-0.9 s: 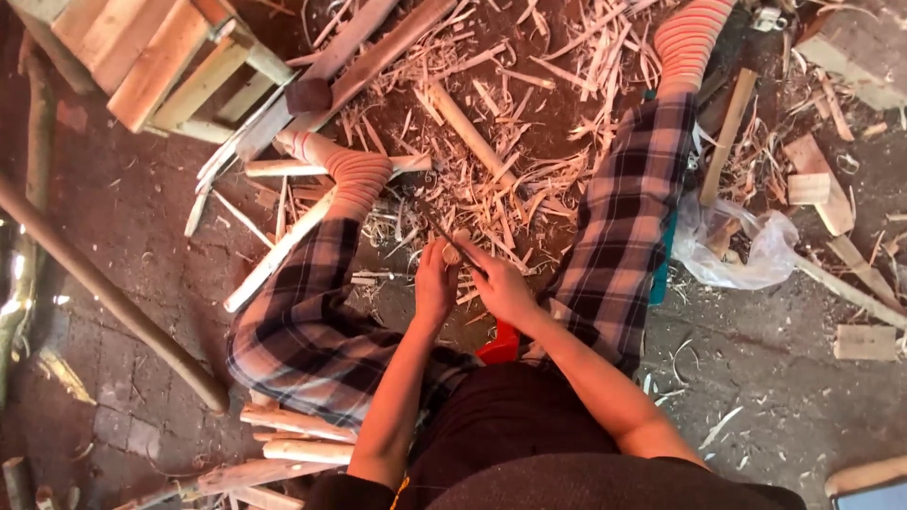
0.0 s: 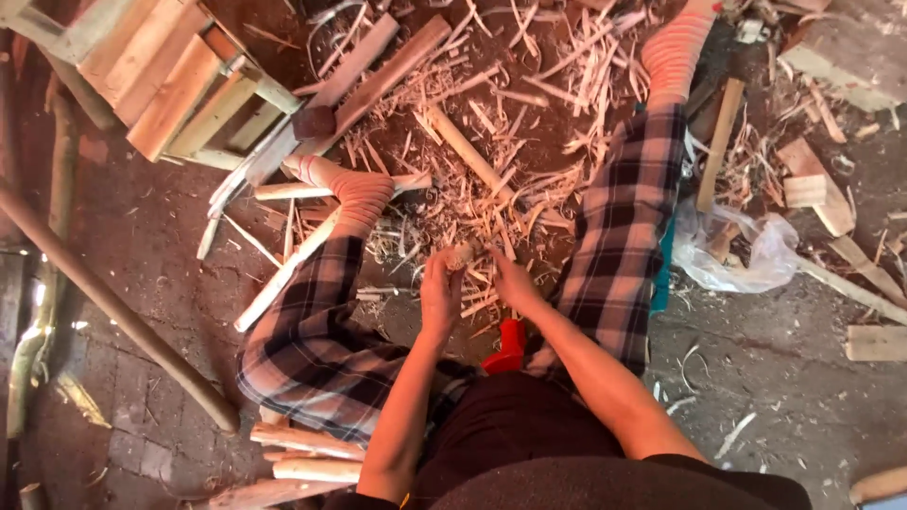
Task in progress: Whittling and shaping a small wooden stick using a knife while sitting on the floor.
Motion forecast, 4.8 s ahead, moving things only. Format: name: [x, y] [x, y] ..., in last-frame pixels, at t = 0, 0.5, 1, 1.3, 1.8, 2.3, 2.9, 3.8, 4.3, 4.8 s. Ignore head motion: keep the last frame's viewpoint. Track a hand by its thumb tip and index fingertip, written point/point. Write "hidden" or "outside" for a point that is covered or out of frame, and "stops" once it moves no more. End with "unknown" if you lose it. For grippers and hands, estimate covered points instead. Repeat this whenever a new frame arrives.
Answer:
dark-bladed knife: [492, 244] [460, 257] [453, 264] [453, 263] [438, 265] [445, 267] [475, 269] [441, 254] [437, 251] [437, 246]
left hand: [462, 264]/[452, 243] [441, 262]/[431, 249] [438, 262]/[428, 252] [436, 263]/[423, 252] [435, 264]/[422, 256] [430, 261]/[414, 255] [435, 265]/[420, 248] [455, 271]/[441, 249] stops
right hand: [494, 274]/[486, 246] [472, 275]/[466, 240] [467, 280]/[460, 252] [464, 282]/[467, 269] [464, 291]/[469, 297] [465, 286]/[470, 288] [485, 279]/[491, 286] [459, 283]/[445, 251] stops

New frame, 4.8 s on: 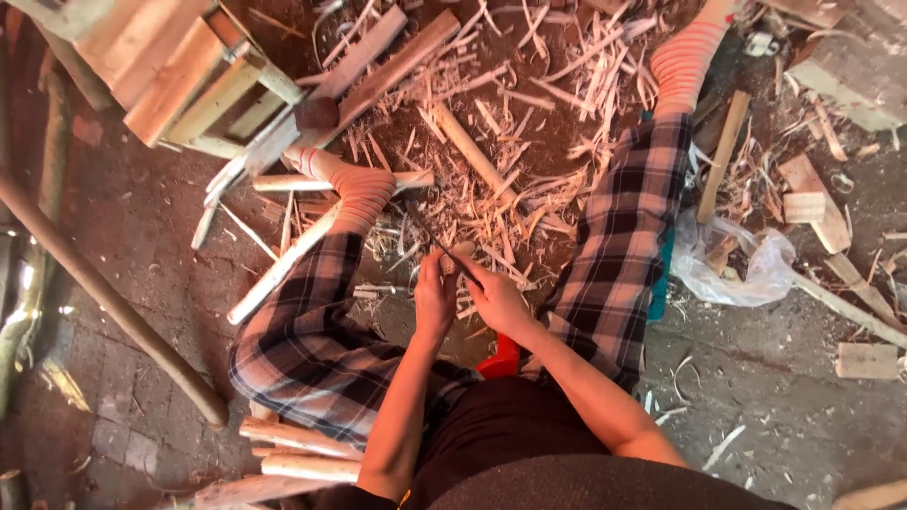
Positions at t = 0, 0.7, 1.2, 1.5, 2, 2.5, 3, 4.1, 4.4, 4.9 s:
short wooden stick: [455, 258] [454, 256] [442, 260] [442, 262] [439, 261] [439, 262] [439, 259] stops
dark-bladed knife: [444, 251] [446, 250] [497, 243] [480, 243] [427, 272] [431, 270] [432, 264] [436, 266] [440, 266] [430, 268]
left hand: [457, 273]/[446, 253] [454, 278]/[438, 253] [442, 277]/[429, 260] [433, 278]/[418, 256] [413, 274]/[414, 265] [418, 271]/[418, 269] [417, 271]/[418, 269] [409, 266]/[412, 265] [409, 269]/[411, 267] [401, 265]/[404, 262]
right hand: [467, 285]/[454, 257] [468, 286]/[456, 256] [500, 271]/[495, 247] [489, 270]/[483, 240] [453, 302]/[452, 297] [456, 296]/[456, 295] [458, 294]/[456, 293] [457, 292]/[455, 291] [459, 290]/[458, 288] [446, 296]/[446, 293]

